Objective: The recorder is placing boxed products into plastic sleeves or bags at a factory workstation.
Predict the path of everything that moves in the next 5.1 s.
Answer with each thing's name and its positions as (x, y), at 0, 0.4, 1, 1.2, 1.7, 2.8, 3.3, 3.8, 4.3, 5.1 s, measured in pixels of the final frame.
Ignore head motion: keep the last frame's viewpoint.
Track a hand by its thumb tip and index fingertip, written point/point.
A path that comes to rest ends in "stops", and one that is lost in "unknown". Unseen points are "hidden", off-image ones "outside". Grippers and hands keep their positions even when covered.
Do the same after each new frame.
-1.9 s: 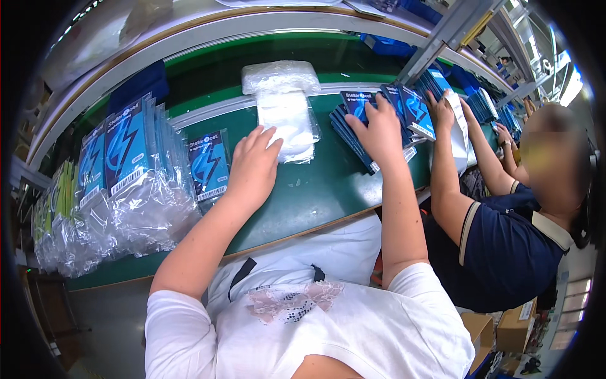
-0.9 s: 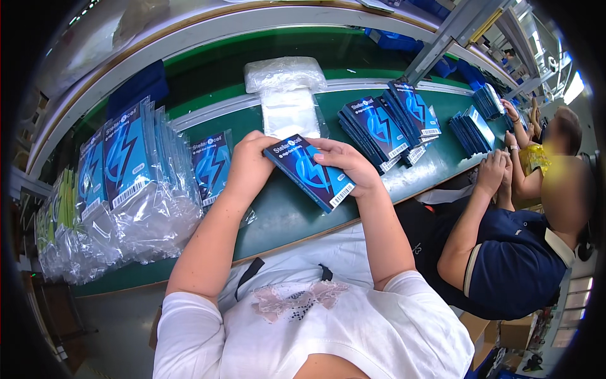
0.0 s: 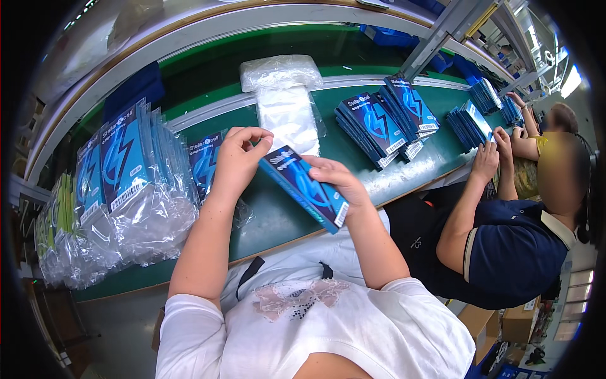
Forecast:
blue battery box: (304, 188) (295, 173) (312, 157) (304, 160) (350, 180) (210, 167) stops
blue battery box: (377, 124) (377, 124) (377, 124) (377, 124) (377, 124) (377, 124) (377, 124) (355, 127) (341, 178) (300, 174)
clear plastic sleeve: (288, 123) (286, 119) (293, 127) (292, 128) (348, 181) (211, 172) stops
left hand: (266, 141)/(265, 135) (261, 138)/(264, 134) (286, 151)/(279, 128) (302, 154)/(302, 139) (315, 190)/(329, 193) (277, 166)/(277, 144) (279, 156)/(285, 145) (279, 156)/(286, 148) (274, 151)/(281, 143) (271, 153)/(278, 138)
right hand: (312, 171)/(292, 158) (303, 160)/(290, 142) (323, 150)/(325, 151) (315, 158)/(317, 167) (382, 166)/(381, 151) (298, 202)/(291, 188) (362, 117)/(367, 101) (350, 134)/(365, 110) (351, 154)/(314, 163) (309, 158)/(292, 138)

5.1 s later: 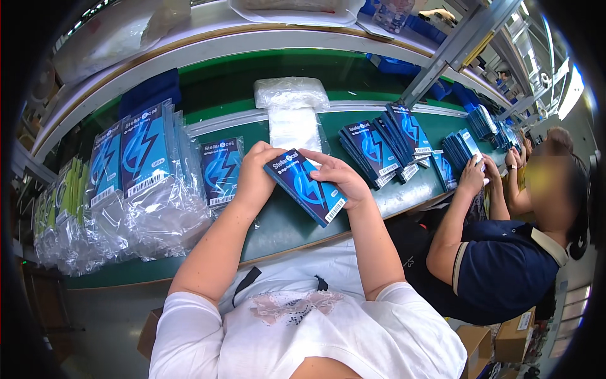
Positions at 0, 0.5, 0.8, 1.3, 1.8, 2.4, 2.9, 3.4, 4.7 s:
blue battery box: (306, 187) (316, 178) (314, 184) (312, 188) (313, 171) (357, 178) (296, 176) (221, 168) (222, 167)
blue battery box: (373, 149) (373, 149) (373, 149) (373, 149) (373, 149) (373, 149) (373, 149) (365, 145) (312, 214)
clear plastic sleeve: (294, 135) (294, 138) (295, 137) (294, 138) (301, 141) (353, 183) (291, 181) (221, 174) (222, 172)
left hand: (279, 167)/(286, 154) (272, 159)/(278, 152) (280, 163)/(289, 149) (276, 154)/(277, 147) (304, 166)/(297, 153) (315, 189)/(322, 204) (277, 186)/(282, 148) (257, 175)/(252, 146) (287, 169)/(290, 163)
right hand: (314, 174)/(299, 155) (324, 171)/(321, 157) (322, 175)/(316, 159) (322, 177)/(313, 158) (326, 169)/(329, 178) (384, 187)/(389, 166) (299, 229)/(309, 184) (353, 151)/(370, 131) (323, 201)/(306, 180)

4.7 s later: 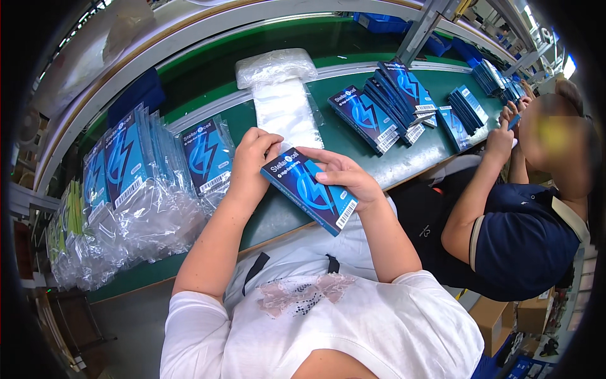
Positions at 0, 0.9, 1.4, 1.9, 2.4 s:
blue battery box: (310, 190) (302, 158) (293, 150) (331, 178) (211, 154)
clear plastic sleeve: (287, 118) (287, 125) (288, 141) (327, 184) (217, 166)
left hand: (279, 146)/(281, 140) (285, 148)/(276, 142) (288, 163)/(298, 149) (296, 174)/(314, 162) (231, 161)/(210, 133)
right hand: (319, 176)/(299, 155) (313, 149)/(316, 151) (314, 189)/(329, 128) (292, 237)/(286, 197) (327, 179)/(323, 156)

